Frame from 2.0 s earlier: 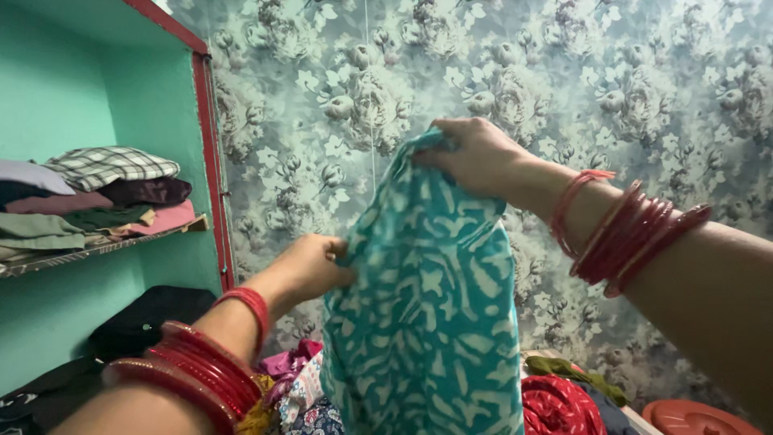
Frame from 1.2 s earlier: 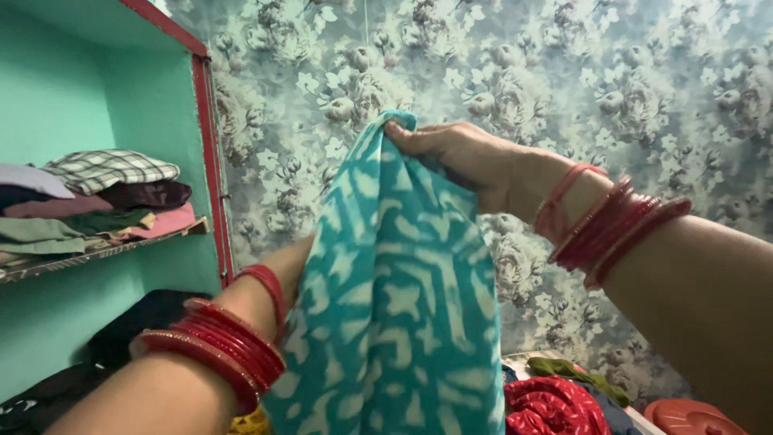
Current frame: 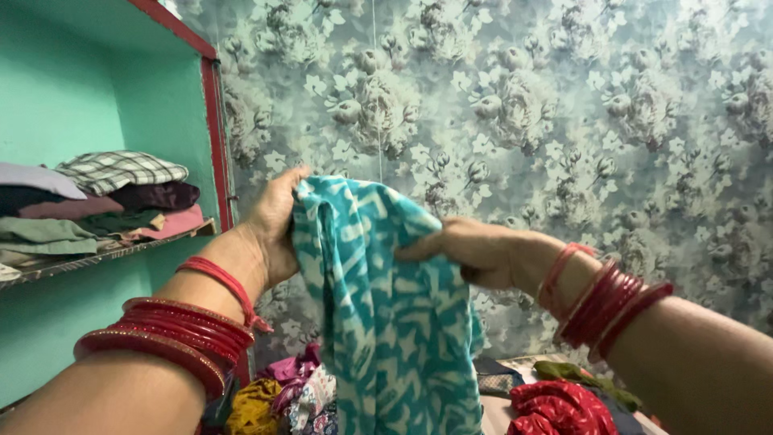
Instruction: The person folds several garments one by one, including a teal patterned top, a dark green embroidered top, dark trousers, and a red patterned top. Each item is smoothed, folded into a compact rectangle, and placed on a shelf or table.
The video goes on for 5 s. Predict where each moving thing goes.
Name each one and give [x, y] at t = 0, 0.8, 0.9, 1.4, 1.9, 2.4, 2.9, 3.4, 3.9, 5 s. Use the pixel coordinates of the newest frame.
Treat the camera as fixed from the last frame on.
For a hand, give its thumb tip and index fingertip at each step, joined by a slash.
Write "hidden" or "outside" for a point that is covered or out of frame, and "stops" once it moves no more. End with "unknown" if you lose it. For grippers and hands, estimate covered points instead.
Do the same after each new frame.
teal garment with white abstract print: [393, 308] [394, 314] [383, 322] [406, 315] [408, 292] [404, 289] [410, 271] [419, 350] [426, 398] [431, 391]
left hand: [306, 160]/[349, 192] [330, 218]/[347, 219] [338, 216]/[350, 224] [352, 229]/[361, 239] [377, 255]/[380, 222] [365, 230]/[369, 227] [385, 229]/[386, 221] [391, 334]/[391, 327] [396, 347]/[395, 340] outside/[423, 403]
right hand: [399, 251]/[391, 261] [405, 179]/[391, 237] [402, 249]/[405, 221] [432, 199]/[421, 194] [428, 244]/[414, 219] [420, 234]/[421, 220] [433, 222]/[431, 208] [443, 318]/[440, 313] [443, 349]/[442, 336] outside/[429, 399]

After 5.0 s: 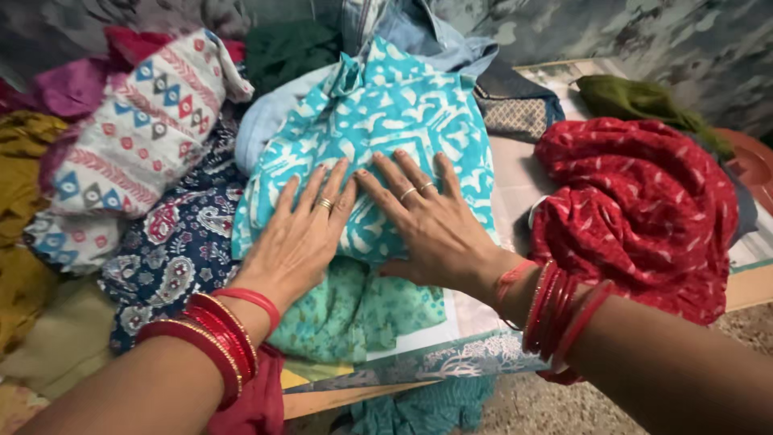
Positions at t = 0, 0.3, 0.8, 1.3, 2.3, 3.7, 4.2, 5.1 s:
teal garment with white abstract print: [368, 151] [371, 121] [237, 20] outside [264, 220] [264, 221] [277, 219] [283, 209]
left hand: [326, 236]/[348, 175] [305, 149]/[330, 126] outside outside [269, 216]/[270, 173] [262, 235]/[218, 228] [255, 209]/[235, 201] [321, 288]/[319, 206]
right hand: [384, 275]/[364, 174] [392, 207]/[364, 116] outside [250, 89]/outside [296, 214]/[290, 166] [306, 234]/[299, 178] [327, 206]/[336, 158] [353, 281]/[319, 192]

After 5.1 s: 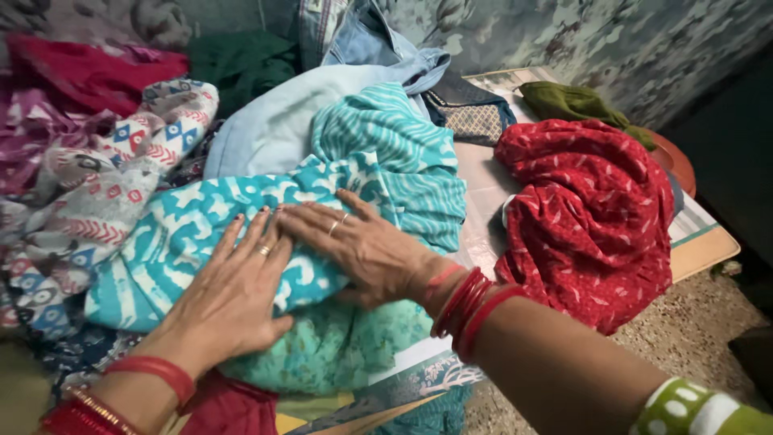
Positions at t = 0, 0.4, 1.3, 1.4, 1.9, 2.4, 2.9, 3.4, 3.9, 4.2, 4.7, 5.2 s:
teal top with wavy stripes: [399, 151] [399, 151] [399, 151] [399, 151] [399, 151] [399, 151] [399, 151] [399, 151] [399, 151] [399, 151] [399, 151] [374, 181]
left hand: [292, 315]/[285, 229] [241, 254]/[262, 195] unknown
right hand: [328, 304]/[286, 216] [318, 248]/[289, 204] unknown

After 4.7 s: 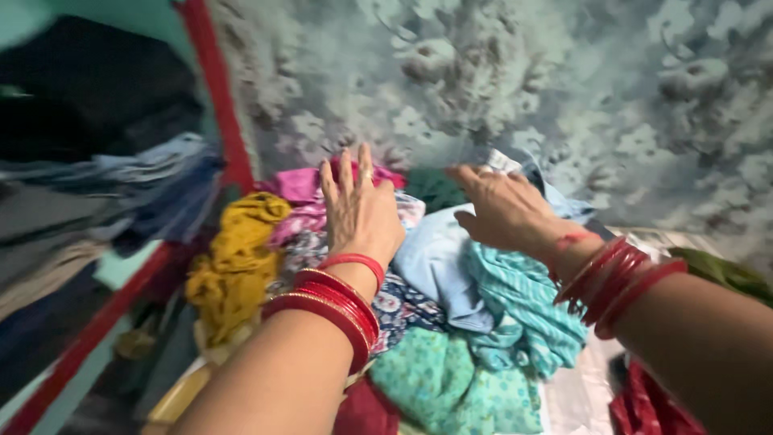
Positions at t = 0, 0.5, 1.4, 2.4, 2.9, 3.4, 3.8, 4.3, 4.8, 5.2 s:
teal top with wavy stripes: [525, 308] [526, 282] [686, 39] outside hidden outside hidden hidden hidden hidden
left hand: [388, 207]/[384, 190] [472, 256]/[460, 227] outside outside [665, 101]/[567, 65] outside outside outside outside outside
right hand: [463, 217]/[450, 168] [527, 265]/[514, 251] outside outside unknown

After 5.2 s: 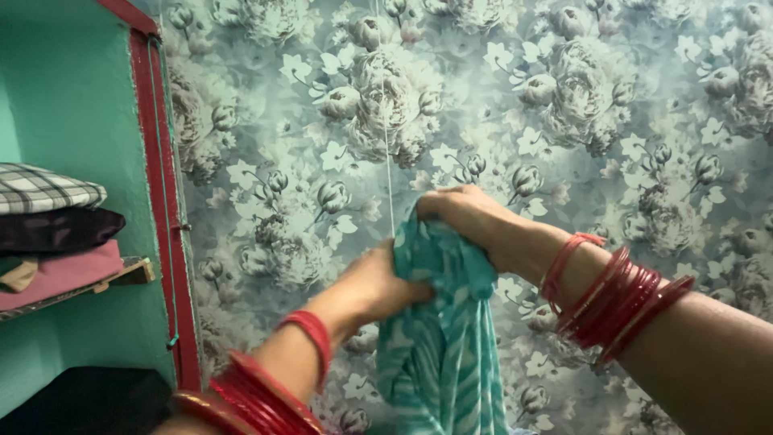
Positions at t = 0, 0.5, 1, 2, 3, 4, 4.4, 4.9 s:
teal top with wavy stripes: [441, 326] [446, 328] [414, 339] [416, 368] [414, 358] [385, 390] [380, 413] [410, 368]
left hand: [433, 291]/[411, 253] [351, 237]/[349, 234] [367, 265]/[359, 245] [361, 245]/[360, 237] [354, 230]/[360, 216] [242, 281]/[224, 281] [314, 263]/[312, 282] [391, 254]/[367, 254]
right hand: [417, 212]/[411, 219] [480, 216]/[483, 193] [435, 227]/[424, 214] [390, 281]/[383, 249] [410, 233]/[413, 230] [443, 276]/[445, 301] [424, 240]/[433, 253] [403, 271]/[389, 262]

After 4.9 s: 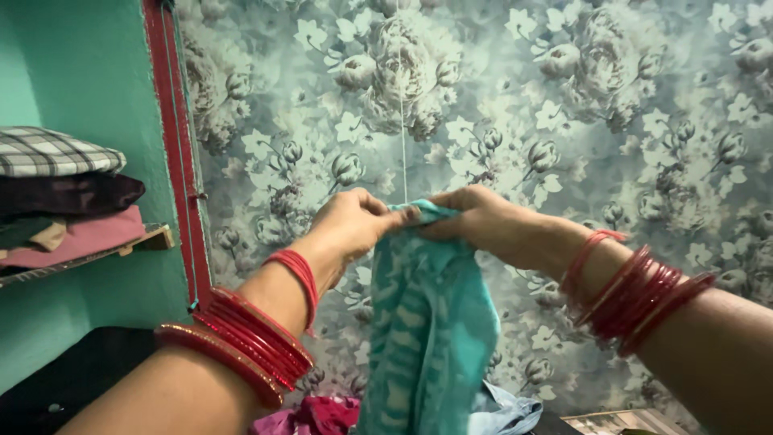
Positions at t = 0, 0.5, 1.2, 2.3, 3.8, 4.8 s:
teal top with wavy stripes: [425, 326] [431, 296] [427, 261] [416, 207] [420, 186] [413, 277]
left hand: [409, 216]/[383, 217] [412, 186]/[400, 195] [313, 178]/[327, 142] [313, 9]/[305, 16] [369, 27]/outside [385, 127]/[379, 152]
right hand: [422, 231]/[407, 224] [451, 156]/[430, 158] [462, 152]/[457, 130] [494, 99]/[429, 105] [445, 9]/outside [405, 215]/[414, 178]

